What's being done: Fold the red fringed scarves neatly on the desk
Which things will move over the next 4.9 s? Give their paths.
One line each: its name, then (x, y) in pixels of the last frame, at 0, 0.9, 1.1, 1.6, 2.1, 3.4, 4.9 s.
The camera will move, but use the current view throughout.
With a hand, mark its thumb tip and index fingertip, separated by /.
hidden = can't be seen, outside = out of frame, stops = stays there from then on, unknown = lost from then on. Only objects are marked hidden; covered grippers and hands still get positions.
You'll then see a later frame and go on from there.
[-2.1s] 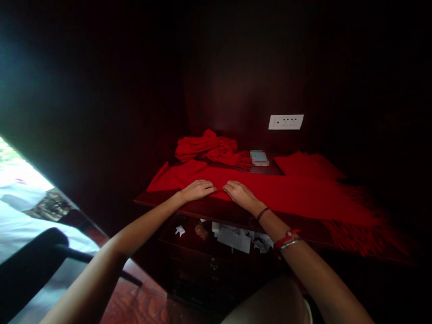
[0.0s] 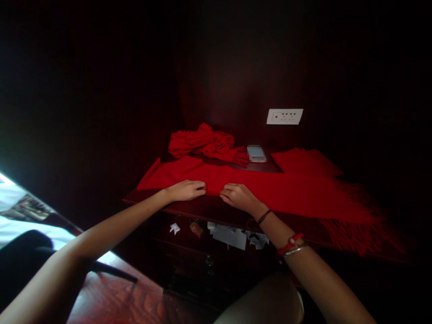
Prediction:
left hand: (202, 193)/(204, 193) (189, 189)/(197, 186) (212, 187)/(220, 182) (225, 182)/(232, 175) (219, 179)/(226, 173) (191, 192)/(197, 187) (192, 196)/(194, 196)
right hand: (222, 196)/(223, 197) (230, 202)/(221, 197) (231, 202)/(222, 197) (232, 203)/(221, 196) (232, 203)/(221, 195) (210, 194)/(209, 194) (216, 201)/(212, 201)

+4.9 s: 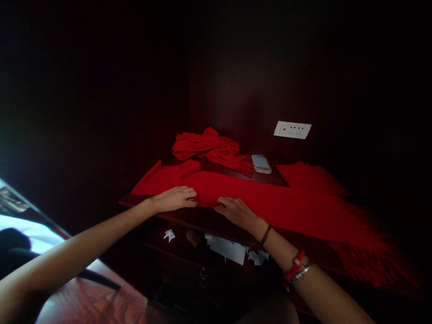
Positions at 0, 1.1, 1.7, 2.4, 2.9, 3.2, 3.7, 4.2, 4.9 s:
left hand: (195, 203)/(197, 203) (204, 196)/(208, 199) (216, 203)/(222, 193) (232, 198)/(234, 185) (237, 196)/(238, 186) (245, 200)/(244, 187) unknown
right hand: (221, 211)/(216, 211) (226, 215)/(217, 212) (227, 203)/(225, 191) (247, 201)/(249, 189) (265, 204)/(268, 192) (290, 210)/(291, 199) (275, 198)/(276, 188) (300, 202)/(302, 192) (310, 220)/(305, 204)

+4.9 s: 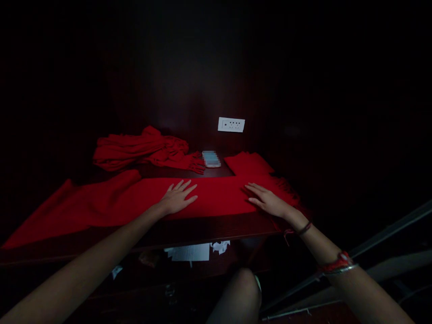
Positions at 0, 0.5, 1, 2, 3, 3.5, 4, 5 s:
left hand: (196, 197)/(196, 186) (239, 206)/(244, 196) (240, 208)/(244, 198) (240, 216)/(253, 216) (231, 196)/(225, 184) (230, 196)/(223, 183) (230, 195)/(222, 183) (201, 194)/(199, 183)

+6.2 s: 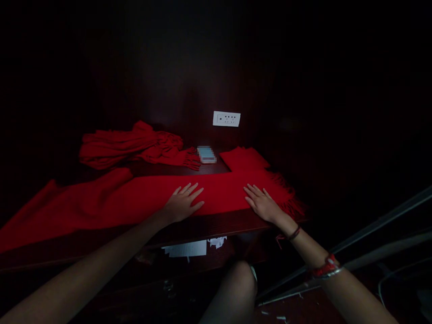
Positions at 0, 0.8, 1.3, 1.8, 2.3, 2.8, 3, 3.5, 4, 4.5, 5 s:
long red fringed scarf: (194, 194) (194, 194) (195, 193) (191, 192) (179, 193) (178, 193) (177, 193) (175, 196) (171, 195) stops
right hand: (245, 199)/(243, 189) (250, 185)/(249, 177) (200, 195)/(199, 183) (200, 192)/(199, 182) (192, 199)/(189, 188) (217, 195)/(212, 185) (217, 193)/(213, 184) (198, 202)/(193, 191) (171, 215)/(167, 205) (174, 213)/(171, 210) (174, 201)/(173, 203)

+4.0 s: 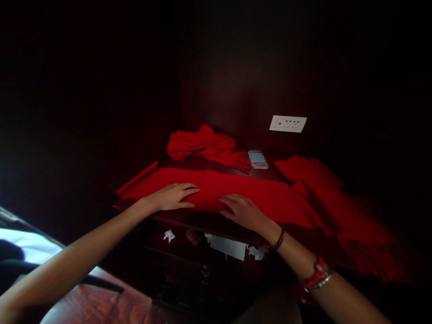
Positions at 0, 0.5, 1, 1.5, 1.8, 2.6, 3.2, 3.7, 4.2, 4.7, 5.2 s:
left hand: (195, 205)/(202, 191) (186, 198)/(203, 195) (183, 190)/(195, 188) (185, 203)/(192, 198) (183, 197)/(193, 195) (171, 204)/(188, 201) (166, 205)/(187, 200) (149, 197)/(162, 185) (210, 201)/(215, 189) (209, 205)/(222, 201) (203, 199)/(220, 196)
right hand: (224, 210)/(220, 200) (225, 209)/(223, 206) (227, 198)/(225, 200) (226, 209)/(218, 207) (226, 203)/(224, 203) (234, 212)/(228, 212) (239, 216)/(237, 218) (237, 215)/(231, 215) (241, 216)/(231, 201) (251, 209)/(235, 201) (251, 212)/(234, 205)

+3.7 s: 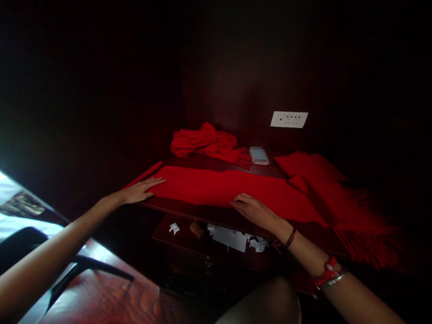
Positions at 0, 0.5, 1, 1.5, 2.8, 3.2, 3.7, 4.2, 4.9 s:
left hand: (154, 191)/(166, 180) (211, 195)/(216, 184) (210, 198)/(222, 194) (204, 192)/(220, 190) (156, 180)/(175, 178) (216, 192)/(223, 186) (234, 197)/(234, 196) (227, 199)/(229, 199) (218, 195)/(228, 196)
right hand: (236, 207)/(230, 207) (239, 208)/(230, 194) (250, 202)/(235, 194) (249, 204)/(233, 198) (251, 207)/(234, 198) (249, 206)/(239, 196) (250, 199)/(247, 199) (252, 207)/(249, 207) (253, 206)/(249, 205)

